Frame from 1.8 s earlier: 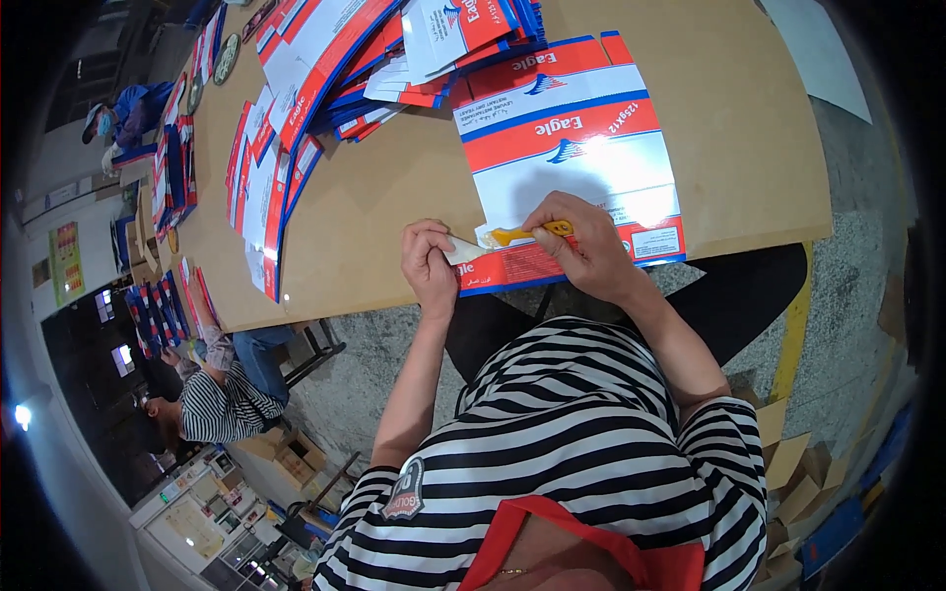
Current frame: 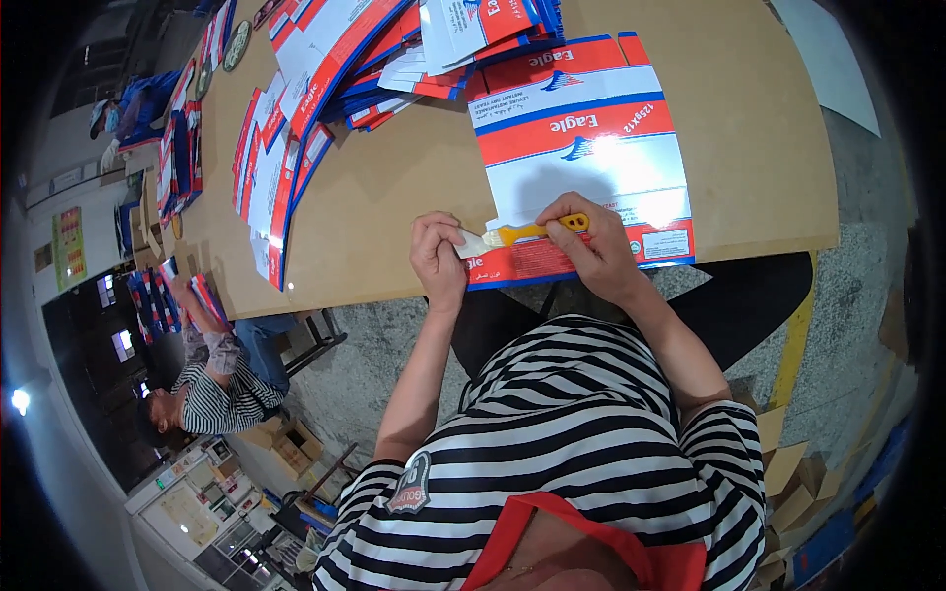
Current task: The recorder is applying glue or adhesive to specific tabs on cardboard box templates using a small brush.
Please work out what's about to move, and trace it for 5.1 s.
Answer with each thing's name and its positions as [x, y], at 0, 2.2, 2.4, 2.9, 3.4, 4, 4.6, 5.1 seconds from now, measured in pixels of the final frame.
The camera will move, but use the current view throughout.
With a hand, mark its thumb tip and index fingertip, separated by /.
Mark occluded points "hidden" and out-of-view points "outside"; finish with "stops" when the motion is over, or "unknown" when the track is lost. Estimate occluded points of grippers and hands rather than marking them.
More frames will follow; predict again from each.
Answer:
yellow glue brush: [535, 230] [539, 224] [538, 218] [585, 215] [570, 194] [559, 180] [672, 56] [673, 124]
red, white and blue Eagle box template: [579, 163] [578, 163] [579, 162] [580, 159] [556, 194] [553, 195] [352, 311] [284, 184]
left hand: [443, 233]/[455, 242] [446, 236]/[456, 240] [445, 236]/[456, 239] [454, 226]/[462, 224] [448, 259]/[430, 231] [481, 282]/[468, 224] [302, 363]/[275, 355] [292, 243]/[267, 231]
right hand: [550, 226]/[545, 227] [557, 214]/[550, 217] [555, 207]/[549, 210] [605, 210]/[597, 212] [611, 177]/[596, 178] [599, 162]/[582, 166] [737, 78]/[707, 65] [731, 135]/[709, 127]

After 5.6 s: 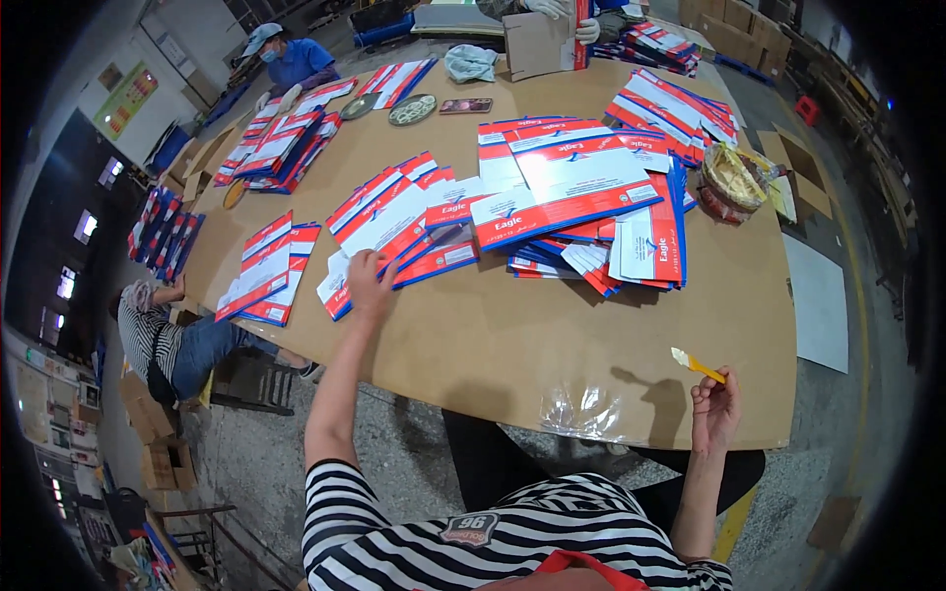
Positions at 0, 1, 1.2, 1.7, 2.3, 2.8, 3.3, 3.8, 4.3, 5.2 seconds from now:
yellow glue brush: [701, 368] [662, 394] [660, 401] [670, 389] [674, 388] [680, 404] [687, 422] [665, 417] [633, 408] [602, 419]
red, white and blue Eagle box template: [576, 174] [625, 359] [625, 381] [628, 384] [628, 384] hidden hidden hidden hidden hidden
red, white and blue Eagle box template: hidden [526, 176] [526, 176] [526, 176] [508, 172] [610, 371] [647, 389] [644, 386] [654, 389] [666, 382]
small stack of Eagle box templates: hidden hidden hidden hidden [512, 146] [629, 358] [642, 371] stops
left hand: [401, 264]/[384, 253] [475, 397]/[484, 391] [475, 395]/[478, 396] [457, 316]/[451, 322] [409, 203]/[412, 203] [460, 390]/[465, 373] [521, 407]/[525, 399] [538, 386]/[561, 366] [527, 382]/[542, 375] [532, 382]/[529, 389]
right hand: [733, 374]/[723, 368] [696, 388]/[685, 387] [684, 397]/[676, 396] [694, 384]/[688, 384] [693, 384]/[688, 383] [766, 416]/[762, 412] [714, 414]/[707, 414] [694, 405]/[686, 411] [654, 412]/[645, 404] [607, 428]/[606, 422]

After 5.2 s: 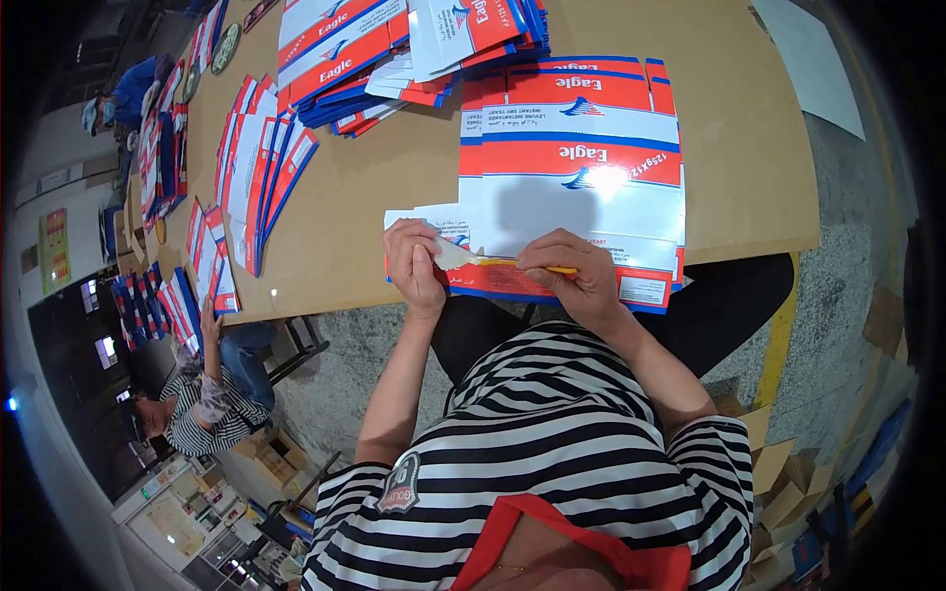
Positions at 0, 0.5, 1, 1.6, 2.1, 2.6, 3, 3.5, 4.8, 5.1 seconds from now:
yellow glue brush: [517, 263] [504, 260] [507, 265] [513, 251] [527, 241] [514, 253] [552, 200] hidden hidden hidden
right hand: [528, 272]/[523, 265] [516, 280]/[511, 270] [515, 282]/[509, 273] [523, 251]/[522, 250] [536, 233]/[529, 238] [525, 245]/[522, 248] [572, 195]/[571, 196] unknown

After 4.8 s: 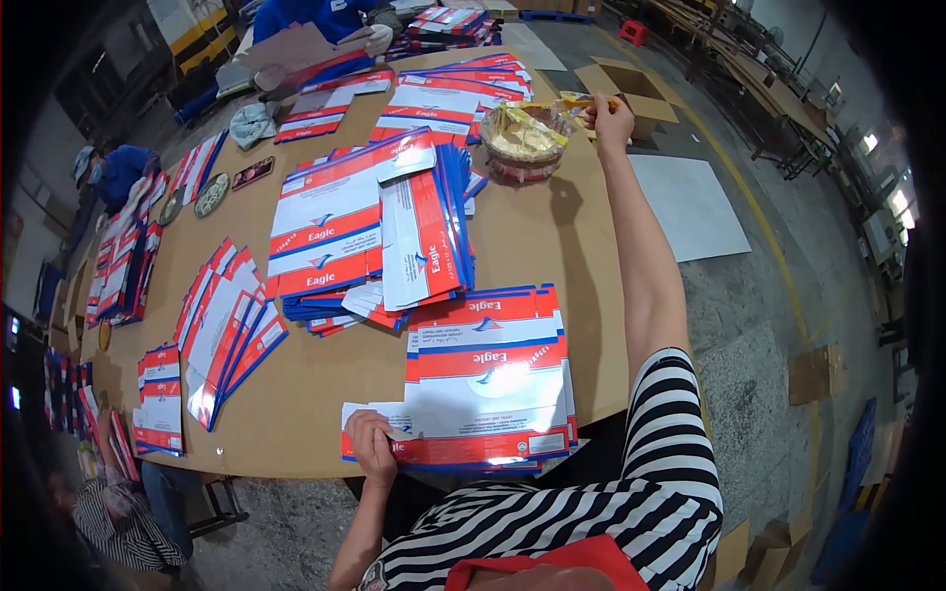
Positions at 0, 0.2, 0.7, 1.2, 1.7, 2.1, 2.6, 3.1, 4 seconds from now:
yellow glue brush: [582, 103] [589, 109] [510, 362] [447, 424] [448, 420] [446, 423] [442, 430] [437, 428] [449, 425]
right hand: [590, 91]/[587, 97] [606, 100]/[597, 104] [538, 335]/[524, 348] [458, 415]/[449, 419] [458, 411]/[450, 416] [455, 414]/[448, 419] [449, 422]/[443, 426] [444, 424]/[440, 426] [460, 417]/[451, 420]

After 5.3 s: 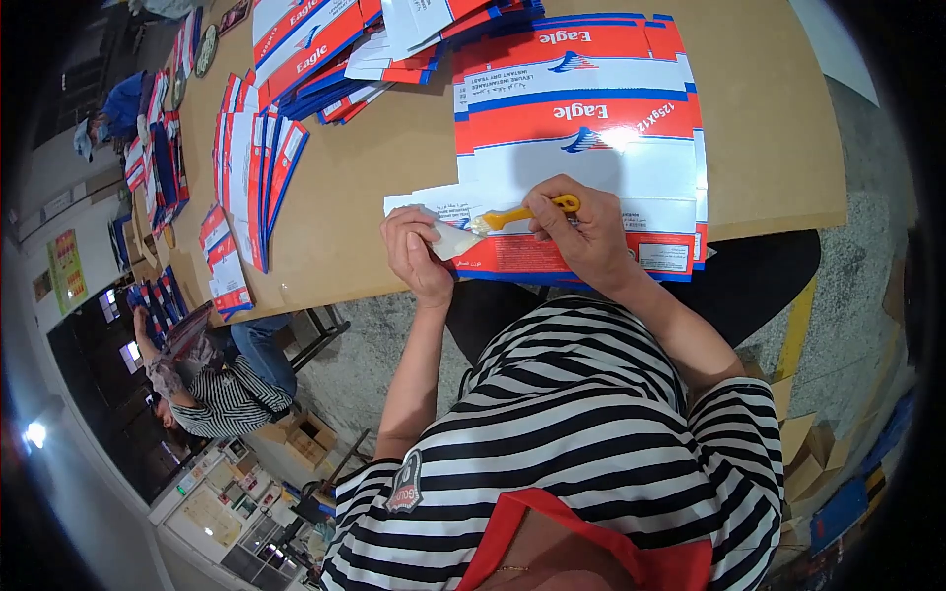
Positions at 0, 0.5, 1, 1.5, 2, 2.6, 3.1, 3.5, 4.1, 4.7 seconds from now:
yellow glue brush: [523, 213] [522, 219] [522, 223] [522, 224] [520, 217] [515, 218] [542, 209] [663, 187] hidden [823, 118]
red, white and blue Eagle box template: [581, 152] [581, 152] [582, 152] [582, 152] [580, 153] [583, 152] [583, 151] [581, 160] [353, 155] [272, 148]
right hand: [535, 203]/[532, 206] [531, 211]/[529, 212] [526, 211]/[527, 214] [521, 214]/[526, 214] [522, 211]/[525, 212] [520, 210]/[523, 209] [555, 198]/[549, 202] [722, 185]/[699, 184] unknown

